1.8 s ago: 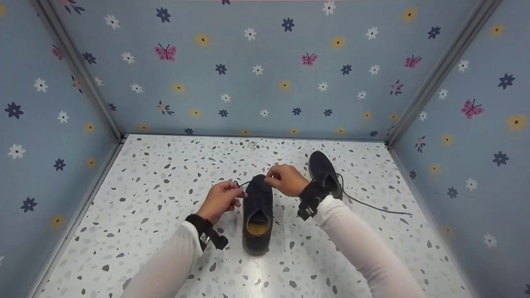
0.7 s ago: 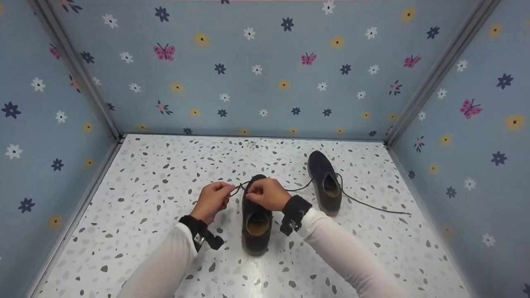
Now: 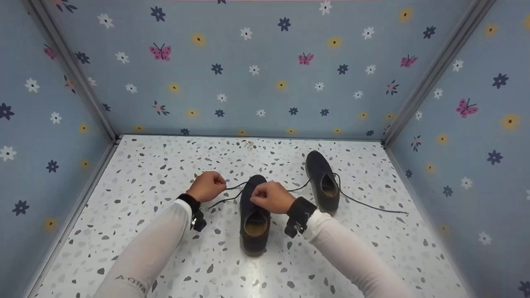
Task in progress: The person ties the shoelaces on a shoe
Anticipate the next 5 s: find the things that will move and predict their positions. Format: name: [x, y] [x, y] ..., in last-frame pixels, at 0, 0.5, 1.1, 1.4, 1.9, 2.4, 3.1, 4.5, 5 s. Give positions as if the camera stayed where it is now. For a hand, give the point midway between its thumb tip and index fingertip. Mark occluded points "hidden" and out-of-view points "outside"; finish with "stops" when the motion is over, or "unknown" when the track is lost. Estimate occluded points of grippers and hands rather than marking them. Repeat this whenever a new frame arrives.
left hand: [219, 182] [222, 181] [220, 189] [218, 181] [216, 176] [221, 182] [236, 201] [243, 199] [242, 181]
right hand: [247, 197] [249, 197] [250, 196] [250, 195] [252, 190] [257, 185] stops

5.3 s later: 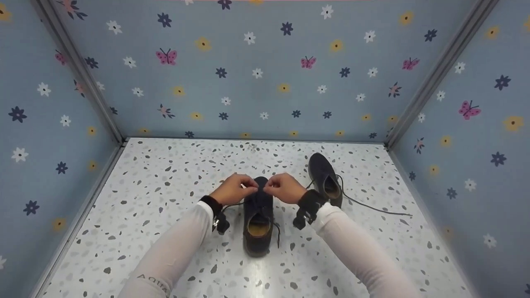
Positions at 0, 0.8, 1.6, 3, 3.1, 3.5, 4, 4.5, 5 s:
left hand: [252, 184] [250, 186] [247, 187] [242, 190] [242, 190] [243, 191] [242, 196] [240, 199] [241, 201]
right hand: [260, 187] [265, 187] [257, 208] [261, 205] [262, 206] [265, 209] [260, 199] stops

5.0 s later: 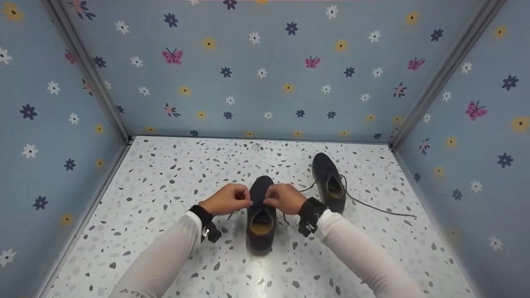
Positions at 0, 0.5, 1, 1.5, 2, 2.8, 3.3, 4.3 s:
left hand: [244, 199] [244, 200] [244, 201] [247, 205] [251, 217] [255, 221] [250, 208] [252, 196]

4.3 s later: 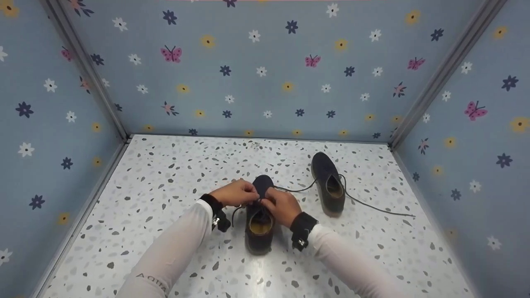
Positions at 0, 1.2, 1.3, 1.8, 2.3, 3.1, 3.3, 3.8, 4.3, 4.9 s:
left hand: [251, 195] [249, 196] [249, 196] [249, 197] [247, 196] [247, 195] [247, 196] [245, 197] [242, 196] [238, 196]
right hand: [259, 197] [260, 212] [258, 217] [258, 214] [271, 201] [280, 194] [281, 195] [286, 196] stops

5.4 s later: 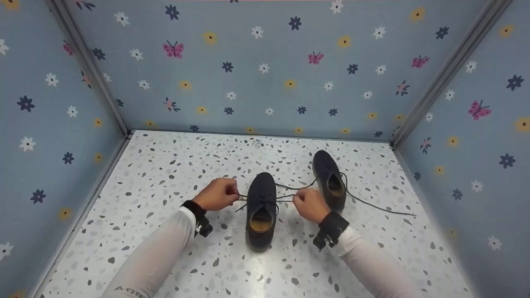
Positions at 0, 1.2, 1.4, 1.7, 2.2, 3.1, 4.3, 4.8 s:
left hand: [231, 194] [224, 197] [224, 198] [223, 199] [224, 199] [227, 203] [247, 212] [244, 209]
right hand: [292, 198] [293, 199] [293, 199] [293, 200] [294, 200] [291, 201] [296, 198] [310, 186]

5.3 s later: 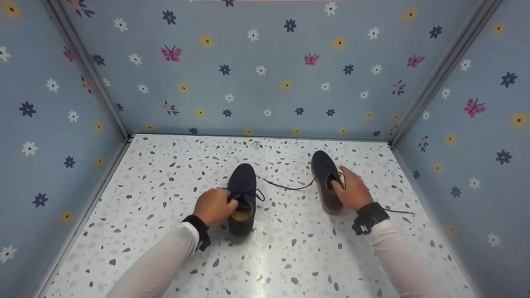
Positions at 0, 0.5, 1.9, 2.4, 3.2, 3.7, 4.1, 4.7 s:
dark navy lace-up shoe: [242, 199] [220, 189] [204, 185] stops
dark navy lace-up shoe: [328, 182] [328, 182] [321, 182] [300, 186] [281, 202] [273, 216] [269, 219] [269, 220]
left hand: [226, 200] [204, 187] [209, 169] [253, 186] [254, 188] [249, 187] [244, 192] [240, 198]
right hand: [330, 170] [335, 169] [329, 178] [310, 183] [291, 197] [285, 214] [277, 221] [281, 211]

